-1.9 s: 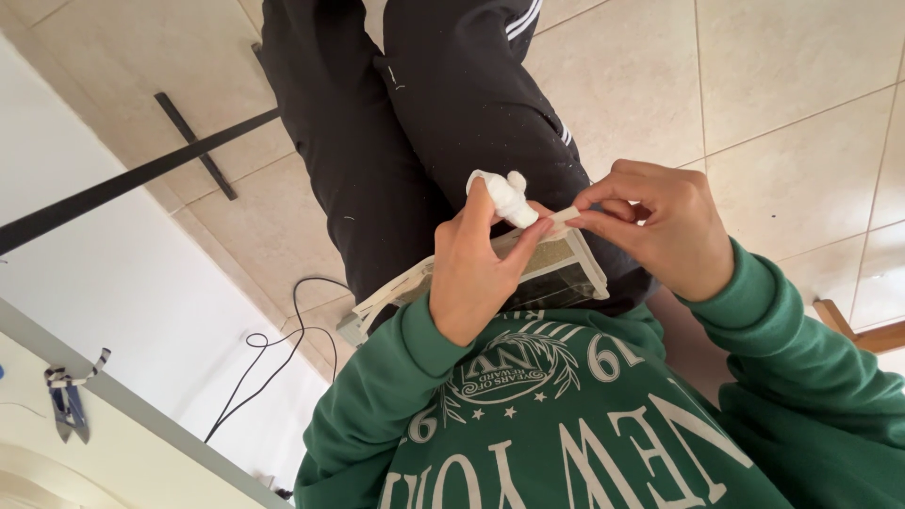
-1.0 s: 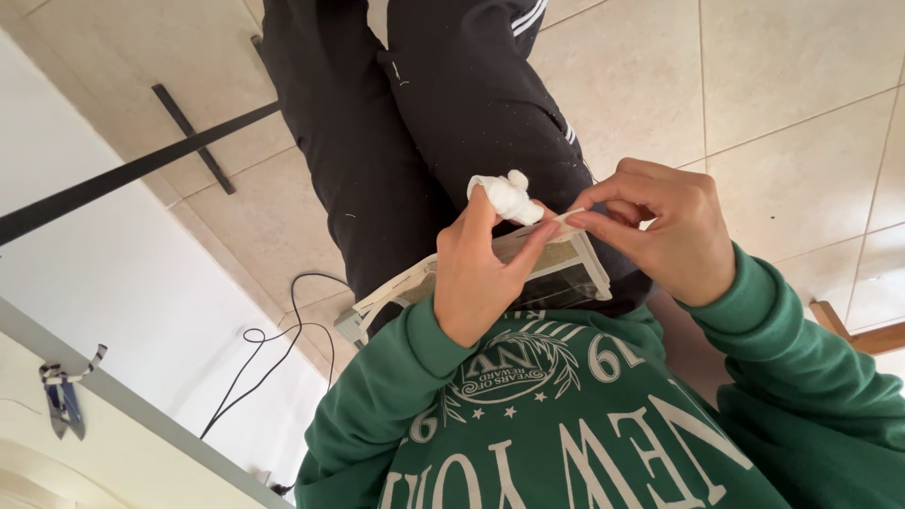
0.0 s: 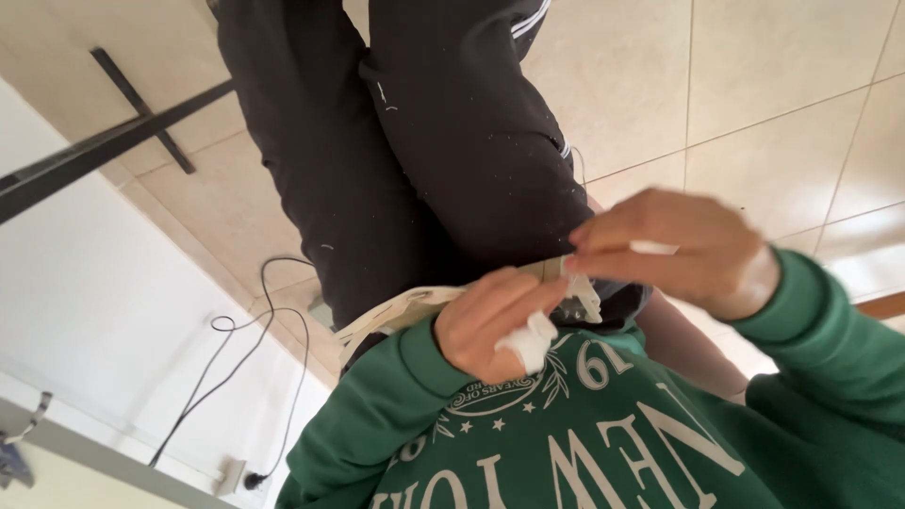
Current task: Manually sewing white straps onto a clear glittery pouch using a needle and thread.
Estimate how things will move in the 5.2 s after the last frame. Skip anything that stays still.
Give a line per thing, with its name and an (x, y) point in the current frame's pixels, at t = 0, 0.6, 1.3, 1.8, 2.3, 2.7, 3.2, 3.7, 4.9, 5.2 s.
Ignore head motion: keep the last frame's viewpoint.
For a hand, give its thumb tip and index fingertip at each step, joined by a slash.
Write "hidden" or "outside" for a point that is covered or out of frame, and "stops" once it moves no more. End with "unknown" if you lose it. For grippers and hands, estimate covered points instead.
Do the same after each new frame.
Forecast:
clear glittery pouch with white trim: (474, 294) (487, 267) (459, 281) (430, 280) (422, 291) (536, 295) (557, 312) (559, 303) (579, 304) (580, 306)
needle with dark thread: (581, 170) (595, 174) (592, 180) (585, 173) (543, 257) hidden hidden hidden (599, 279) (589, 269)
left hand: (535, 331)/(554, 287) (508, 351)/(552, 287) (553, 300)/(553, 275) (543, 244)/(518, 271) (563, 249)/(519, 258) (555, 260)/(523, 260) (578, 261)/(536, 283) (591, 251)/(557, 270) (595, 242)/(574, 255) (594, 244)/(576, 250)
right hand: (586, 262)/(571, 250) (576, 252)/(571, 253) (570, 258)/(565, 255) (567, 240)/(566, 256) (564, 276)/(557, 271) (632, 401)/(626, 353) (653, 252)/(642, 259) (586, 251)/(589, 244) (615, 287)/(612, 286) (599, 279)/(597, 287)

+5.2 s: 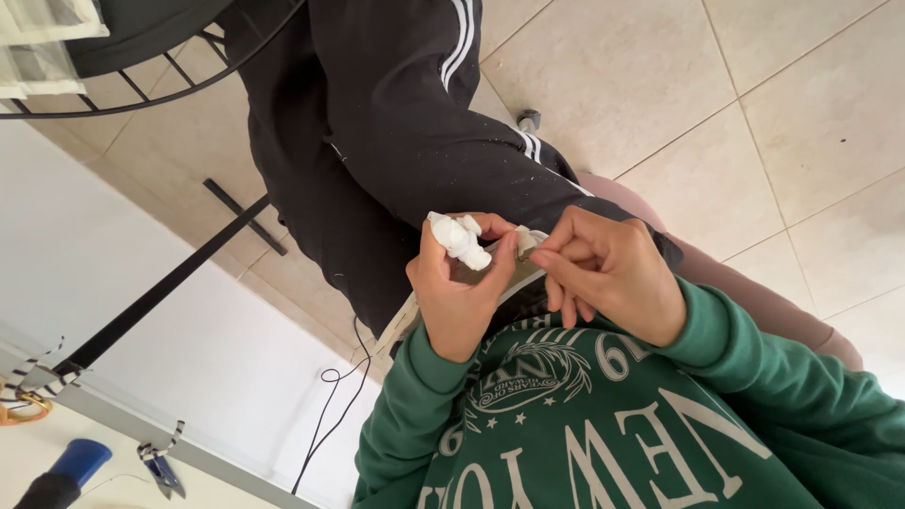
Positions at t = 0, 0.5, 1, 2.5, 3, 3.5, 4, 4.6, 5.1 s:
clear glittery pouch with white trim: (512, 286) (511, 282) (513, 280) (508, 285) (508, 292) (507, 293) (504, 294) (503, 295) (494, 296)
needle with dark thread: (526, 252) (526, 249) (528, 240) (525, 223) (523, 225) (522, 227) (516, 229) (516, 234) hidden
right hand: (537, 260)/(538, 267) (535, 260)/(535, 268) (534, 253)/(532, 261) (528, 203)/(512, 206) (714, 9)/(705, 13) (528, 206)/(523, 211) (524, 213)/(520, 225) (521, 220)/(519, 231) (515, 242)/(505, 233)

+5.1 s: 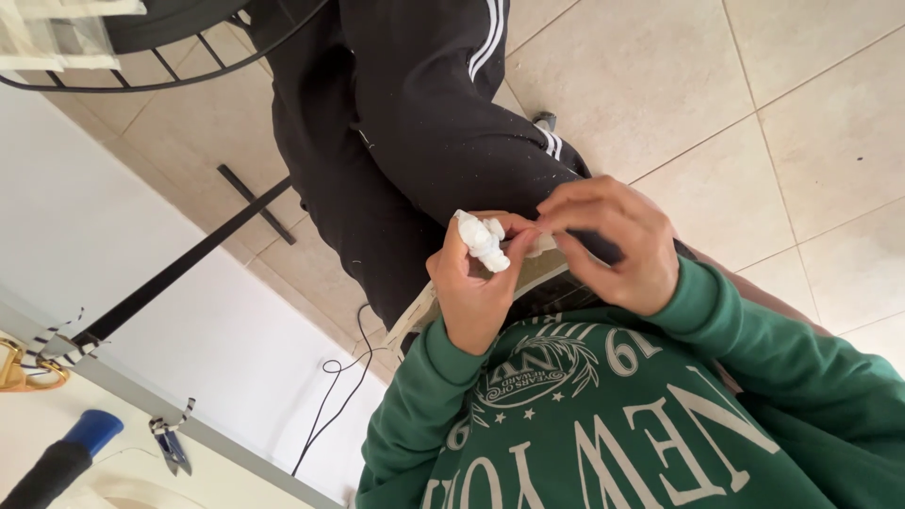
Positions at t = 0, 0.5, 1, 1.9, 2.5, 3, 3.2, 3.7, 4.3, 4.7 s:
clear glittery pouch with white trim: (529, 280) (497, 307) (449, 368) (416, 357) stops
needle with dark thread: hidden hidden hidden hidden hidden hidden (318, 348) (246, 448) (250, 449) (243, 459)
blue thread snips: (170, 445) (170, 445) (170, 445) (195, 498) (569, 179) (539, 167) (425, 221) (211, 429) (216, 423) (192, 417)
left hand: (540, 223)/(518, 233) (537, 225)/(512, 238) (493, 253)/(462, 194) (365, 212)/(390, 197) (356, 265)/(400, 248) (309, 344)/(327, 316) (224, 466)/(215, 428) outside outside (306, 376)/(300, 354)
right hand: (546, 233)/(538, 222) (555, 295)/(551, 300) (384, 310)/(386, 304) (181, 508)/(182, 492) (549, 211)/(585, 189) (518, 215)/(561, 182) (410, 274)/(427, 233) (215, 443)/(191, 460) (220, 439)/(170, 458) (540, 215)/(542, 195)

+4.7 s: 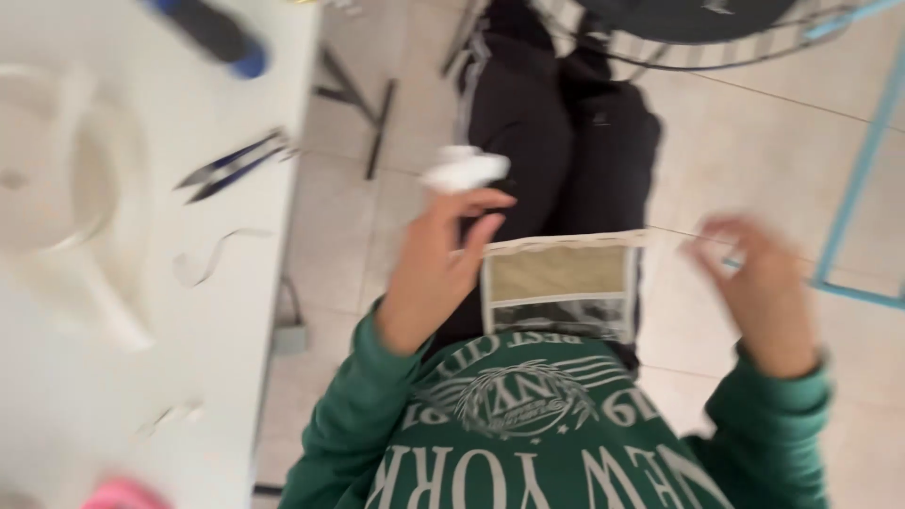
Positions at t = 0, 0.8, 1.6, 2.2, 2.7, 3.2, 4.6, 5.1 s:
clear glittery pouch with white trim: (560, 286) (576, 197) (519, 239) (557, 229) stops
white strap strip: (74, 226) (74, 226) (32, 225) (489, 326) (630, 176) (638, 141) (664, 150) (658, 155)
left hand: (487, 217)/(493, 199) (547, 242)/(510, 194) (118, 296)/(59, 311) (475, 334)/(453, 316) (569, 184)/(543, 169) (583, 193)/(573, 146) (614, 192)/(590, 152) (614, 200)/(589, 161)
right hand: (678, 254)/(692, 243) (561, 114)/(561, 110) (434, 255)/(406, 244) (496, 350)/(476, 263) (606, 206)/(619, 173) (614, 189)/(618, 177) (613, 197)/(626, 200) (613, 199)/(626, 200)

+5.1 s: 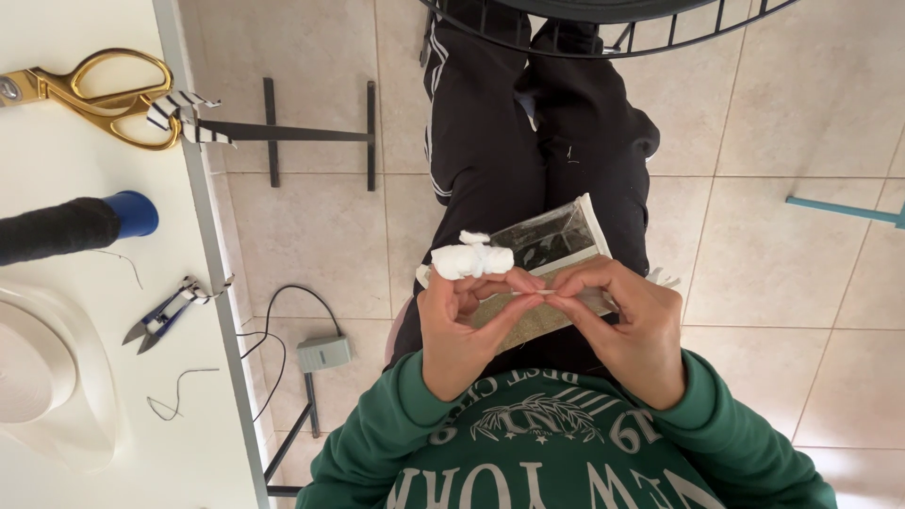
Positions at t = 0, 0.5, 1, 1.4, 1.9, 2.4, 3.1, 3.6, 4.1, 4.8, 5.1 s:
white strap strip: (549, 291) (546, 297) (563, 304) (571, 308) (575, 303) (573, 314) (569, 313) (571, 319) (554, 322) (553, 312) (549, 325)
left hand: (543, 298)/(506, 267) (536, 300)/(450, 210) (542, 309)/(471, 232) (564, 315)/(485, 233) (550, 306)/(485, 242) (585, 317)/(504, 228) (583, 322)/(535, 260) (561, 316)/(495, 236) (580, 322)/(527, 238) (587, 324)/(545, 250) (573, 322)/(539, 280)
right hand: (546, 292)/(557, 294) (552, 304)/(566, 305) (574, 310)/(587, 308) (580, 317)/(593, 313) (594, 316)/(605, 307) (586, 328)/(598, 317) (590, 333)/(600, 325) (599, 339)/(608, 333) (590, 343)/(596, 331) (590, 337)/(600, 335) (597, 336)/(608, 334)

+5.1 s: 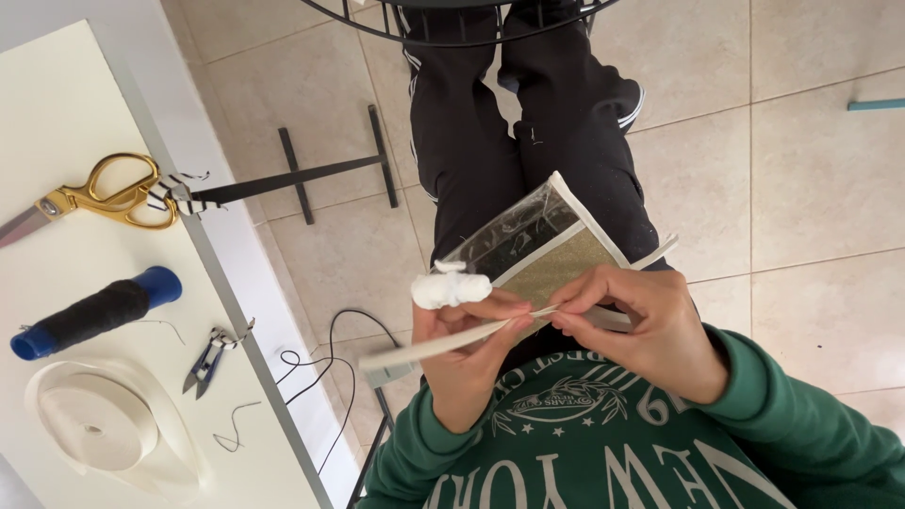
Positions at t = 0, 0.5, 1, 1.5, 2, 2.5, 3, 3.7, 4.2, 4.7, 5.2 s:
clear glittery pouch with white trim: (527, 259) (527, 259) (527, 259) (527, 259) (527, 259) (527, 259) (527, 259) (527, 259) (527, 259) (527, 259) (546, 241)
white strap strip: (502, 325) (494, 313) (484, 327) (478, 323) (474, 332) (465, 326) (451, 322) (437, 341) (540, 351) (547, 365) (547, 365)
left hand: (527, 317)/(481, 284) (546, 317)/(532, 303) (523, 315)/(494, 298) (544, 316)/(509, 293) (529, 317)/(496, 291) (535, 320)/(498, 294) (547, 320)/(509, 277) (532, 319)/(502, 302) (448, 363)/(425, 349) (444, 359)/(418, 344) (448, 268)/(394, 237)
right hand: (553, 325)/(563, 322) (551, 326)/(560, 322) (560, 322)/(572, 315) (557, 324)/(563, 314) (560, 322)/(566, 311) (562, 325)/(568, 313) (560, 327)/(566, 317) (575, 326)/(585, 313) (647, 354)/(656, 340) (665, 315)/(662, 312) (600, 242)/(613, 211)

